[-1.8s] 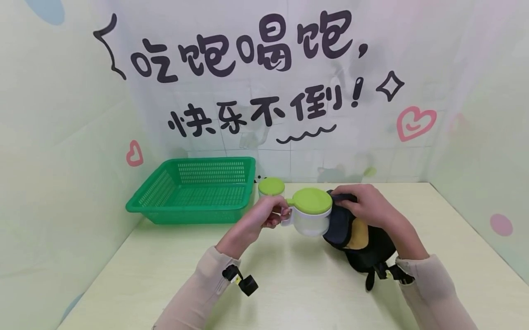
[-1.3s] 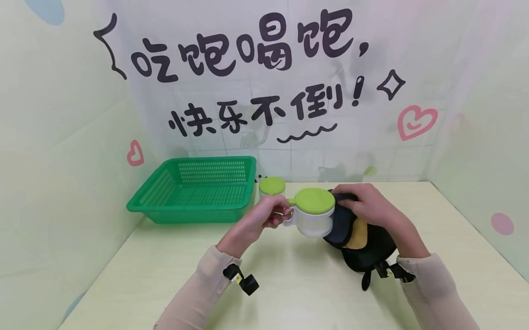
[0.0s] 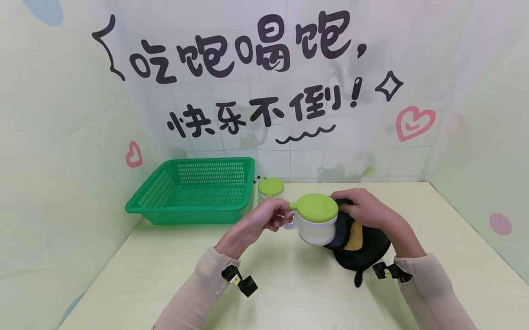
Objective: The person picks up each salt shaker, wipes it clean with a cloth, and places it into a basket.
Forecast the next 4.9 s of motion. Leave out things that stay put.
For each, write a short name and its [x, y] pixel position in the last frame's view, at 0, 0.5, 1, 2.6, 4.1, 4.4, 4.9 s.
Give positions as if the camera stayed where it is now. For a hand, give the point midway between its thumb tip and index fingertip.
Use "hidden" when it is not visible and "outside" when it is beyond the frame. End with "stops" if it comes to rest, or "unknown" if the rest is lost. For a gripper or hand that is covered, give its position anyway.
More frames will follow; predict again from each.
salt shaker with green lid: [317, 219] [317, 220] [316, 223] [318, 226] [311, 213] stops
dark blue and yellow cloth: [355, 237] [347, 236] [342, 238] [335, 251] [353, 238] stops
right hand: [324, 205] [320, 205] [313, 204] [307, 213] [326, 207] stops

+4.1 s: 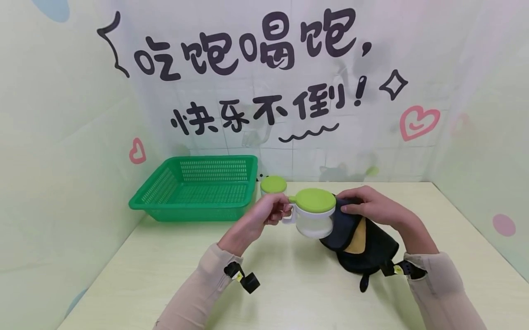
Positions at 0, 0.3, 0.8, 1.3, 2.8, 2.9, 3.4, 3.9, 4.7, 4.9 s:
salt shaker with green lid: [314, 212] [313, 211] [312, 209] [311, 210] [308, 208] stops
dark blue and yellow cloth: [356, 237] [358, 236] [360, 238] [361, 243] [363, 251] [363, 251] [363, 250] [361, 252] [353, 255] [349, 255]
right hand: [329, 205] [330, 201] [331, 203] [331, 207] [330, 216] [329, 215] [327, 216] [325, 218] [317, 222] [314, 222]

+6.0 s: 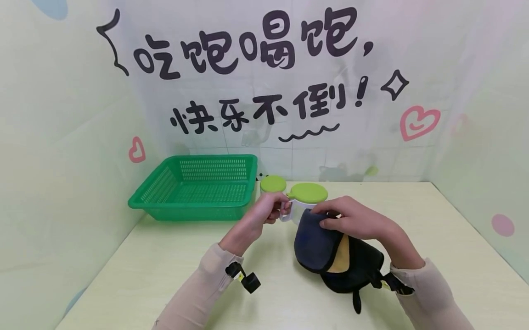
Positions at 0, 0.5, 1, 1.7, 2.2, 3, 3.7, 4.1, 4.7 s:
salt shaker with green lid: [308, 201] [306, 201] [305, 200] [305, 197] [297, 191] [289, 187] [297, 194] [302, 198] [302, 189]
dark blue and yellow cloth: [339, 254] [335, 257] [323, 258] [316, 254] [317, 253] [326, 248] [332, 244] [329, 244] [336, 230]
left hand: [279, 205] [278, 204] [277, 205] [278, 202] [270, 197] [263, 194] [265, 197] [269, 200] [268, 191]
right hand: [307, 220] [302, 223] [293, 222] [291, 220] [291, 222] [306, 213] [316, 206] [314, 205] [325, 193]

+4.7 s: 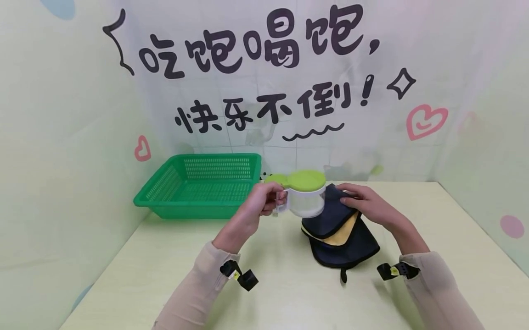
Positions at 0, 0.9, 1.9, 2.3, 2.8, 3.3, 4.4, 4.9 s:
salt shaker with green lid: [307, 192] [218, 168] [202, 176] [201, 179] stops
dark blue and yellow cloth: [340, 231] [347, 225] [359, 216] [359, 219] [360, 218] [359, 218] [362, 218] [363, 217]
left hand: [273, 194] [198, 172] [186, 172] [188, 177] [186, 178] [184, 185] [228, 159] [270, 195]
right hand: [329, 194] [341, 189] [352, 182] [352, 183] [353, 182] [351, 182] [355, 182] [356, 182]

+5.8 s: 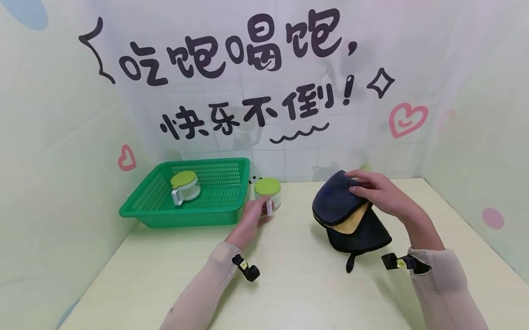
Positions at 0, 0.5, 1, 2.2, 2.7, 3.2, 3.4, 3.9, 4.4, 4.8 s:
salt shaker with green lid: [268, 193] [268, 195] [271, 197] [292, 195] [297, 194] [300, 192] stops
dark blue and yellow cloth: [350, 217] [349, 217] [349, 218] [340, 231] [332, 242] [327, 242] [326, 242] [323, 243] stops
left hand: [264, 199] [263, 198] [260, 199] [268, 196] [273, 197] stops
right hand: [339, 182] [337, 183] [337, 183] [320, 195] [307, 208] [301, 208] [299, 209] [296, 213] [294, 218] [293, 213]

